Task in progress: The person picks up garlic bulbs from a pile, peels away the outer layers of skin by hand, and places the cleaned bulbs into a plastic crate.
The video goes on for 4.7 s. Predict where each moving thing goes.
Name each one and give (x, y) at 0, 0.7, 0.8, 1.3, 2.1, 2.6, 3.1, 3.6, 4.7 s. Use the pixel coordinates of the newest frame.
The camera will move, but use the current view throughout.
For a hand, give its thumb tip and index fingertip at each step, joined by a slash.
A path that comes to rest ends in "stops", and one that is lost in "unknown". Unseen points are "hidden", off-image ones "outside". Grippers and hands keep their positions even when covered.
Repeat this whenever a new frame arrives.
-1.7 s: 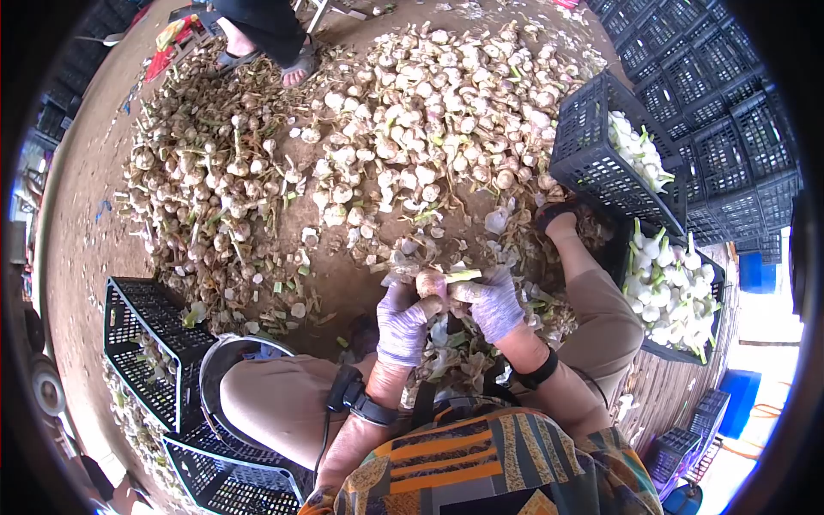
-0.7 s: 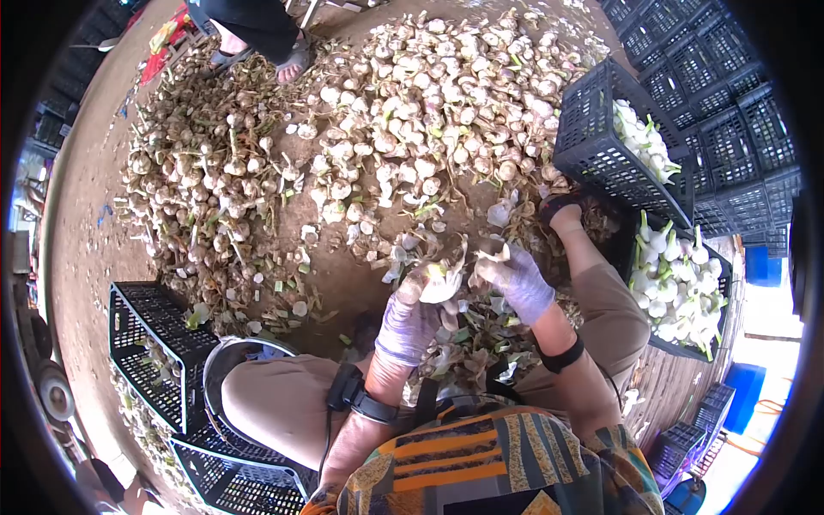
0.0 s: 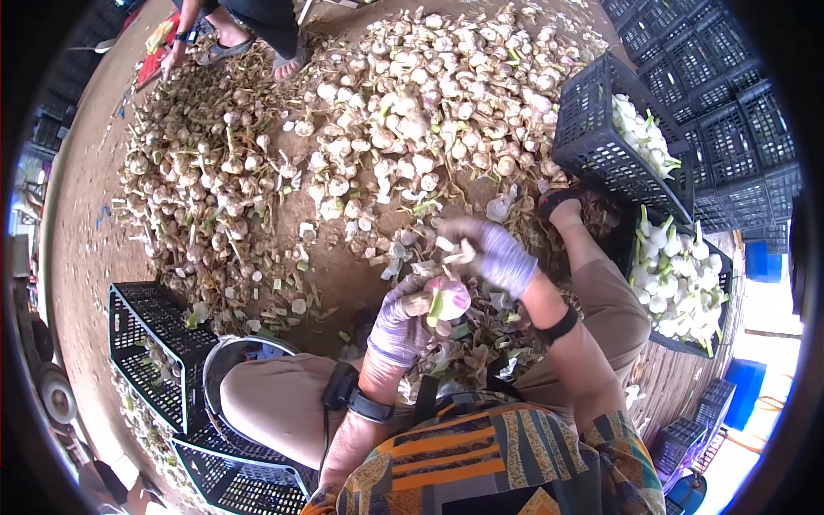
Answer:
purple-tinged garlic bulb: (448, 299) (446, 270) (447, 275) (454, 271) (464, 274) (444, 286) (450, 297) (453, 287) (450, 286)
left hand: (424, 303)/(443, 274) (430, 281)/(425, 269) (433, 279)/(430, 280) (427, 270)/(434, 269) (462, 293)/(448, 286) (445, 295)/(447, 270) (423, 297)/(442, 269) (464, 296)/(451, 280) (465, 309)/(456, 288)
right hand: (457, 260)/(453, 235) (462, 287)/(457, 272) (463, 290)/(458, 274) (478, 281)/(478, 264) (488, 265)/(480, 257) (512, 253)/(493, 237) (483, 268)/(478, 244) (472, 270)/(470, 252) (474, 289)/(471, 265)

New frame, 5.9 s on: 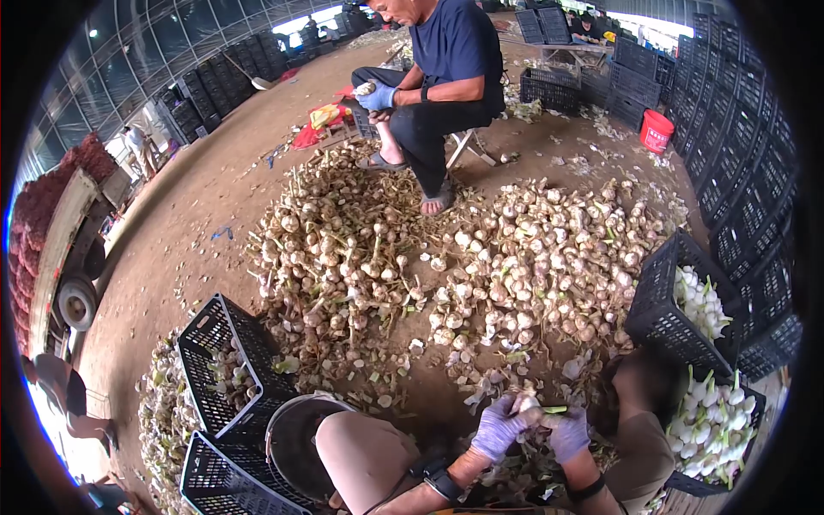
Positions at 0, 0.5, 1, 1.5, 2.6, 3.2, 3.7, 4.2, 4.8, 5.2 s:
purple-tinged garlic bulb: (528, 408) (514, 402) (503, 424) (514, 415) (535, 431) (551, 406) (542, 406) (710, 304) (702, 281) (702, 281)
white garlic bulb: hidden hidden hidden hidden hidden hidden hidden hidden (520, 326) (517, 351)
left hand: (535, 405)/(531, 402) (540, 417)/(529, 390) (513, 400)/(536, 405) (518, 396)/(539, 394) (524, 406)/(519, 382) (530, 424)/(533, 416) (520, 414)/(523, 404) (518, 436)/(514, 426) (509, 415)/(501, 413) (502, 411)/(502, 404)
right hand: (541, 421)/(545, 402) (543, 414)/(541, 410) (550, 426)/(548, 419) (567, 393)/(577, 373) (561, 407)/(556, 400) (579, 389)/(573, 389) (566, 397)/(554, 390) (712, 318)/(707, 314) (517, 331)/(523, 319) (516, 348)/(522, 343)

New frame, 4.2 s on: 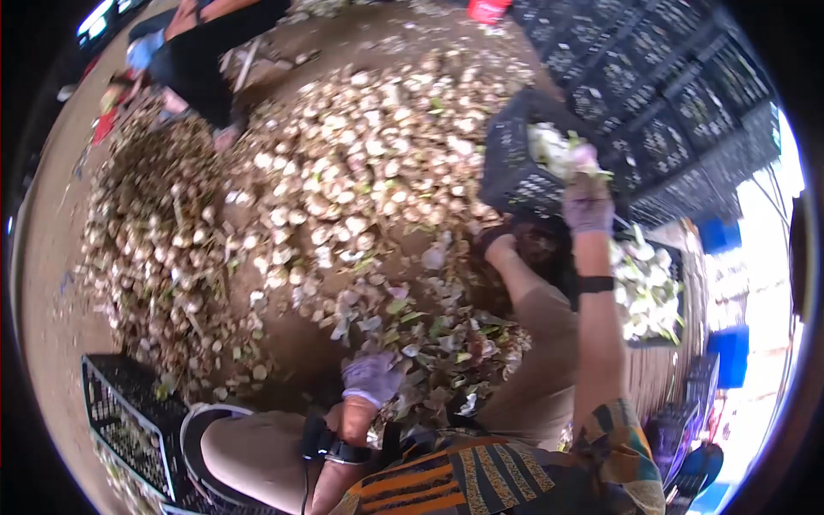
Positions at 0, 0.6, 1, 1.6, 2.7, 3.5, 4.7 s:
purple-tinged garlic bulb: (582, 160) (566, 137) stops
white garlic bulb: hidden (355, 233) (362, 261) (364, 325) (375, 342) (376, 338) (407, 350)
left hand: (400, 366)/(390, 354) (379, 344)/(371, 342) (370, 342)/(366, 334) (382, 341)/(353, 311) (398, 367)/(359, 318) (379, 358)/(378, 323) (379, 344)/(374, 323)
right hand: (596, 177)/(587, 173) (354, 240)/(356, 224) (359, 260)/(366, 250) (385, 305)/(384, 304) (408, 316)/(400, 320) (405, 341)/(396, 323) (420, 317)/(410, 314)

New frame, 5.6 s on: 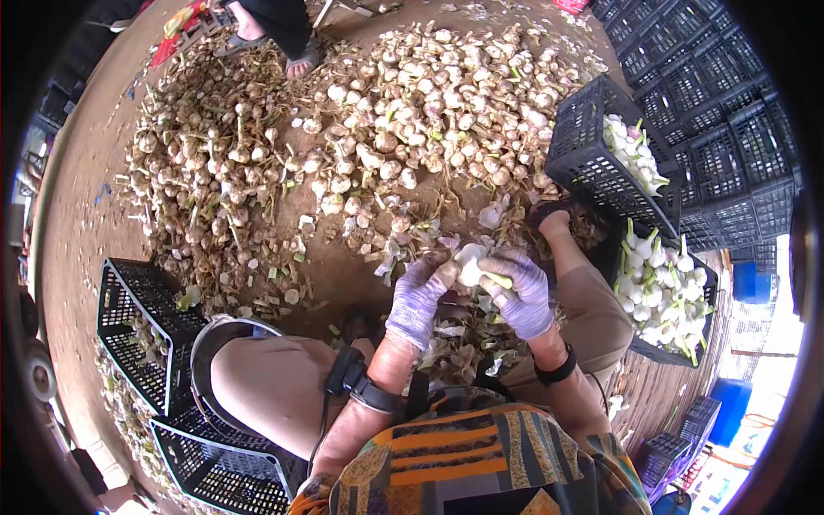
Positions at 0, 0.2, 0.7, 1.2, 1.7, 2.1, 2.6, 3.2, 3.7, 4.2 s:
white garlic bulb: (471, 265) (460, 273) (464, 265) (487, 275) (482, 278) (480, 267) (613, 257) hidden hidden hidden
white garlic bulb: (400, 223) (400, 223) (400, 223) (400, 223) (400, 223) (400, 223) (400, 223) (400, 223) (395, 254) (417, 282)
left hand: (452, 265)/(455, 260) (447, 267)/(454, 263) (447, 270)/(450, 271) (412, 275)/(407, 274) (473, 280)/(470, 279) (488, 293)/(464, 268) (450, 283)/(447, 274) (424, 294)/(412, 284) (393, 254)/(385, 241) (432, 293)/(410, 250)
right hand: (487, 279)/(486, 263) (474, 294)/(468, 277) (478, 282)/(475, 266) (508, 266)/(493, 254) (498, 263)/(479, 259) (497, 267)/(479, 254) (621, 274)/(624, 262) (440, 215)/(435, 204) (397, 262)/(400, 239) (422, 263)/(422, 246)

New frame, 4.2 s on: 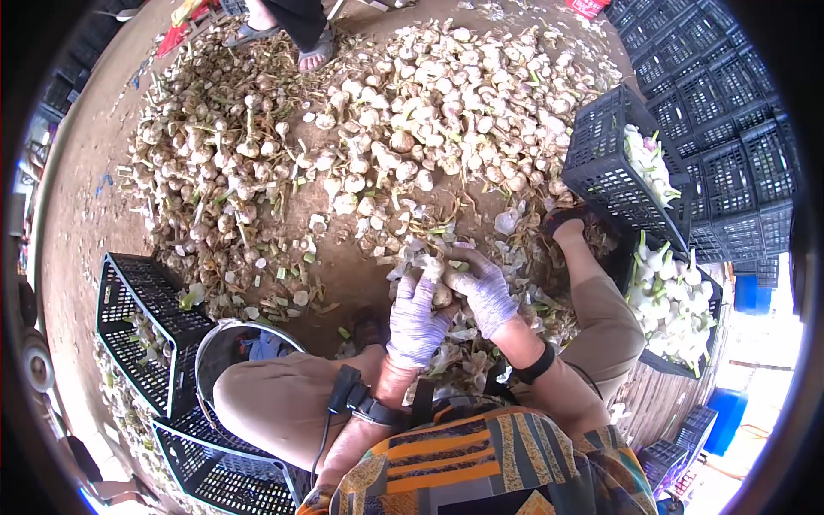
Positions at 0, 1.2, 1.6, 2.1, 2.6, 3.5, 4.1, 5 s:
white garlic bulb: (439, 292) (441, 297) (442, 297) (448, 285) (459, 304) (482, 276) (636, 152) hidden
left hand: (455, 304)/(436, 261) (423, 284)/(439, 271) (448, 293)/(453, 294) (448, 282)/(458, 271) (440, 277)/(435, 263) (459, 293)/(460, 280) (452, 313)/(443, 301) (451, 298)/(442, 290)
right hand: (447, 274)/(446, 255) (465, 295)/(456, 270) (476, 291)/(463, 275) (480, 279)/(473, 271) (482, 288)/(478, 276) (508, 265)/(501, 265) (639, 164)/(631, 152) (492, 225)/(488, 219)

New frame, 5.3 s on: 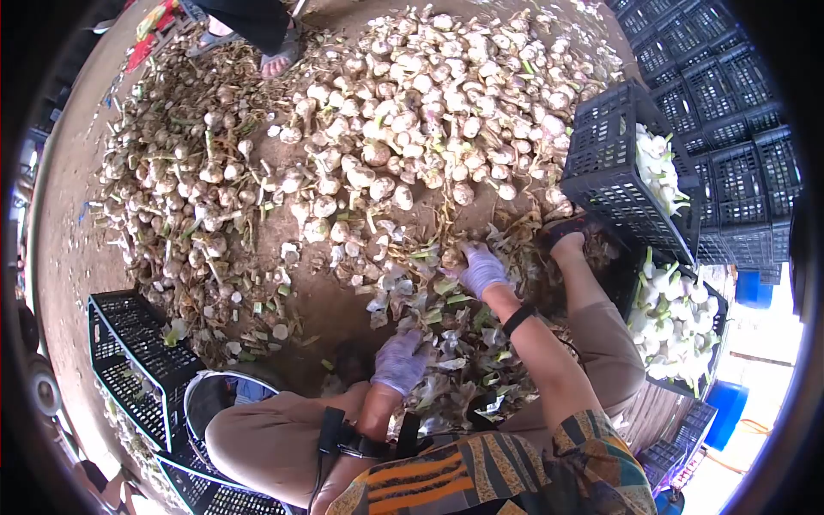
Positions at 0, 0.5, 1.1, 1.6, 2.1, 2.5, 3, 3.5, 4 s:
long-stemmed garlic bulb: (451, 257) (438, 265) (430, 324) (439, 342) (438, 357) (433, 352) (435, 357) (439, 351) (439, 350)
left hand: (427, 345)/(420, 335) (426, 339)/(416, 334) (445, 343)/(426, 304) (451, 354)/(436, 330) (420, 366)/(444, 340) (436, 368)/(438, 335) (443, 372)/(446, 344) (423, 355)/(451, 344) (437, 360)/(432, 327)
right hand: (458, 267)/(463, 245) (451, 266)/(456, 251) (462, 303)/(452, 297) (453, 330)/(453, 303) (475, 338)/(475, 309) (458, 354)/(455, 340) (468, 352)/(463, 337) (529, 309)/(530, 291) (507, 336)/(499, 328)

